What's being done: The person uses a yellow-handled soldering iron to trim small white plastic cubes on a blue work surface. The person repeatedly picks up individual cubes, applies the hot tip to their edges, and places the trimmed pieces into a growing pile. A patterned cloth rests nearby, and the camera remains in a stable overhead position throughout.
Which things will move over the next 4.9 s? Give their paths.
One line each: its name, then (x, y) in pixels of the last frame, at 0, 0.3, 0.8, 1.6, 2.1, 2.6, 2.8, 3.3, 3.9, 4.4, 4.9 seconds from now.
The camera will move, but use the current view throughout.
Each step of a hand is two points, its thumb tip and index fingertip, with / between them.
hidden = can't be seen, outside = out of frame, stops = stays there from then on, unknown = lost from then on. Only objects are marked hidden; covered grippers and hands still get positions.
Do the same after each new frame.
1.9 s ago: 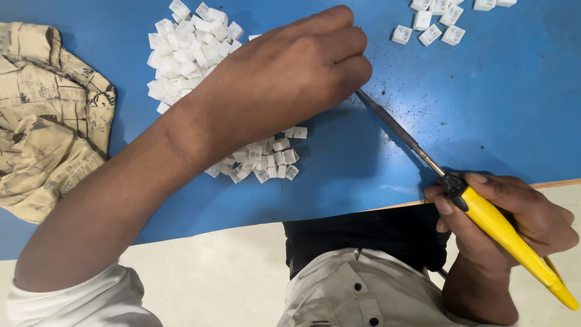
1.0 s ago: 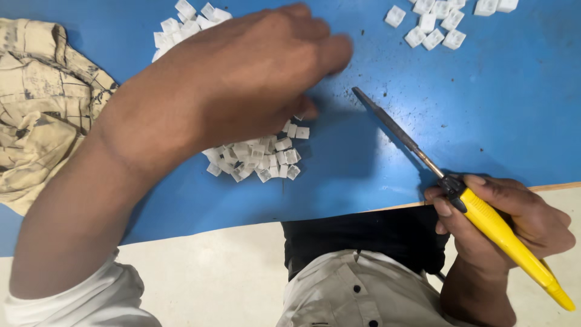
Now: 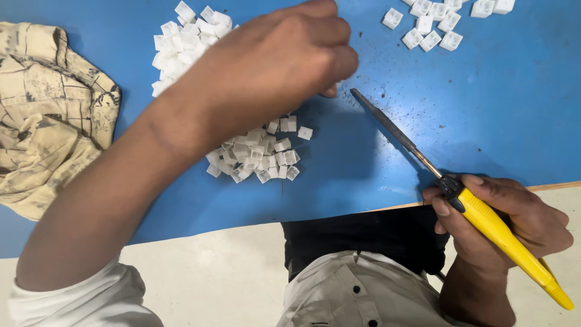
small white plastic cube: (338, 85) hidden hidden (341, 87) (342, 83) (344, 79) (344, 77) (393, 39) stops
small white plastic cube: (305, 133) (305, 133) (305, 133) (305, 133) (305, 133) (305, 133) (305, 133) (319, 110) (335, 84) hidden hidden
left hand: (318, 76)/(316, 74) (325, 82)/(322, 82) (335, 77)/(334, 77) (324, 85)/(330, 76) (329, 85)/(326, 86) (331, 77)/(333, 77) (326, 73)/(330, 61) (297, 122)/(294, 117) (318, 72)/(315, 72) (327, 83)/(325, 81) (327, 68)/(332, 68)

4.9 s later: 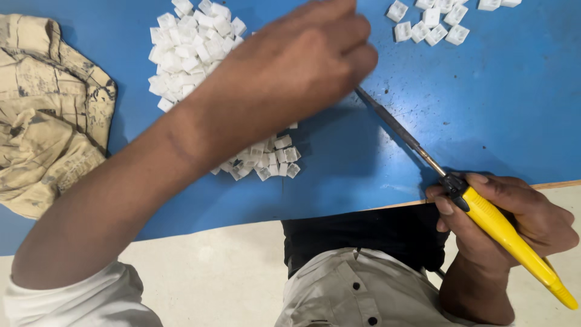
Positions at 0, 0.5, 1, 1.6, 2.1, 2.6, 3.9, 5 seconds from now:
small white plastic cube: hidden hidden hidden hidden (365, 55) (383, 32) stops
left hand: (331, 68)/(336, 67) (342, 80)/(351, 71) (324, 77)/(324, 76) (335, 72)/(331, 76) (327, 90)/(334, 73) (315, 118)/(294, 111) (324, 91)/(319, 86) (326, 82)/(319, 83)

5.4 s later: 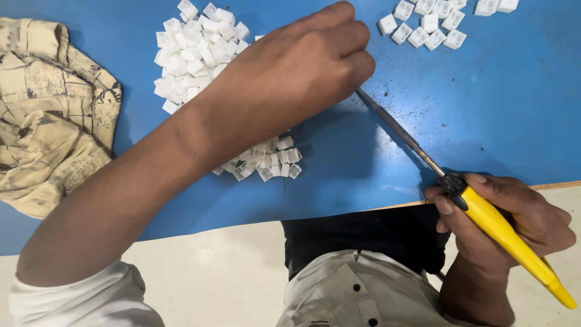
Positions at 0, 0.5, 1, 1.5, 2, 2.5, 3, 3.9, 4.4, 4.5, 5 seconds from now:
small white plastic cube: hidden (348, 77) (343, 88) (361, 76) (382, 62) (405, 47) stops
left hand: (334, 79)/(330, 76) (336, 71)/(349, 59) (326, 88)/(334, 77) (330, 87)/(324, 86) (334, 79)/(336, 81) (310, 96)/(323, 74) (335, 90)/(328, 83) (335, 87)/(337, 83) (339, 78)/(341, 75) (332, 70)/(344, 61) (337, 85)/(342, 74)

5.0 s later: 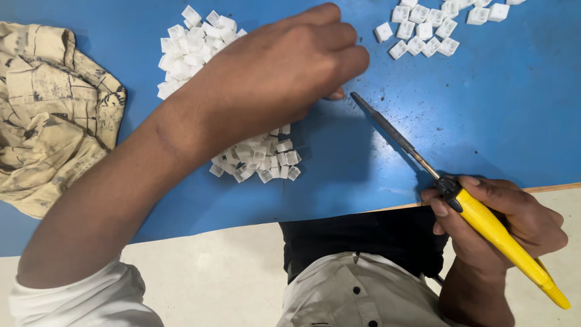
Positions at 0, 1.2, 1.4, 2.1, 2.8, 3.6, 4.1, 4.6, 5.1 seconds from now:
small white plastic cube: hidden hidden (351, 81) (393, 55) stops
small white plastic cube: hidden hidden hidden hidden (339, 92) hidden hidden (341, 82) (344, 80)
left hand: (336, 85)/(341, 74) (338, 69)/(341, 68) (335, 77)/(343, 65) (280, 47)/(280, 36) (324, 85)/(322, 83) (330, 81)/(325, 83) (331, 76)/(330, 72) (333, 83)/(335, 71) (320, 77)/(318, 78)

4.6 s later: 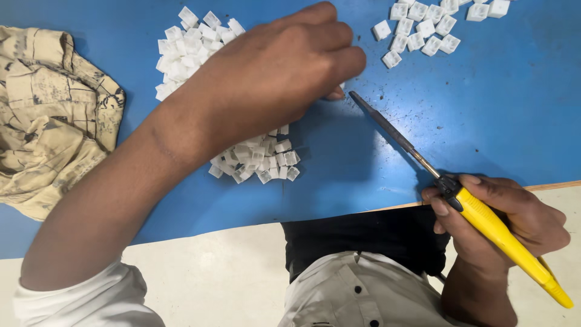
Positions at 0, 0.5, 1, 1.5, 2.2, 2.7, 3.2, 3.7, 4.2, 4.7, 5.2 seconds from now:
small white plastic cube: (342, 85) (345, 83) (348, 81) (352, 78) (389, 41) stops
small white plastic cube: hidden hidden hidden hidden hidden hidden hidden (334, 83) (348, 87) (348, 84) (347, 80)
left hand: (334, 87)/(336, 75) (321, 80)/(319, 81) (327, 81)/(328, 83) (335, 76)/(337, 70) (283, 102)/(280, 82) (307, 121)/(335, 89) (350, 83)/(331, 74) (326, 82)/(328, 76) (323, 81)/(321, 81) (333, 79)/(332, 77) (325, 72)/(365, 58)
right hand: (437, 192)/(471, 180) (437, 190)/(471, 179) (440, 192)/(473, 183) (444, 191)/(479, 179) (451, 179)/(474, 164) (447, 187)/(460, 178) (450, 193)/(467, 175) (442, 201)/(472, 187) (444, 193)/(477, 181) (447, 184)/(468, 167) (443, 195)/(477, 182)

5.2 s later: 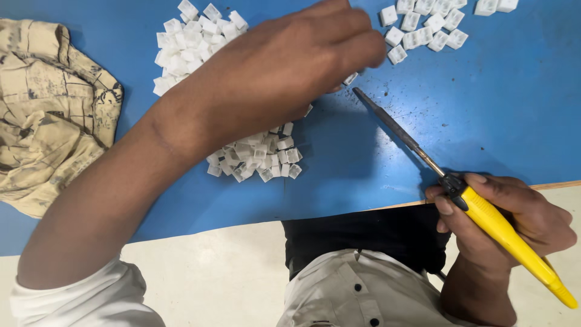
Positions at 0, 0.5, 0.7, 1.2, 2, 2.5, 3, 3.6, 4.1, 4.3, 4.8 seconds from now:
small white plastic cube: (350, 78) (341, 87) (344, 84) (351, 77) (365, 63) (387, 60) stops
small white plastic cube: (308, 110) (308, 110) (308, 110) (308, 110) (308, 110) (324, 100) (340, 91) (345, 84) (350, 77) hidden hidden
left hand: (328, 69)/(369, 56) (321, 80)/(330, 75) (324, 79)/(319, 79) (335, 79)/(335, 80) (324, 96)/(329, 78) (323, 97)/(312, 85) (323, 78)/(320, 79) (337, 75)/(333, 74) (332, 66)/(354, 56) (341, 77)/(365, 63) (328, 83)/(332, 78)
right hand: (445, 194)/(479, 181) (440, 191)/(473, 181) (440, 190)/(474, 183) (448, 186)/(476, 174) (446, 190)/(478, 178) (443, 190)/(475, 179) (441, 190)/(474, 180) (449, 187)/(469, 171) (446, 190)/(477, 178) stops

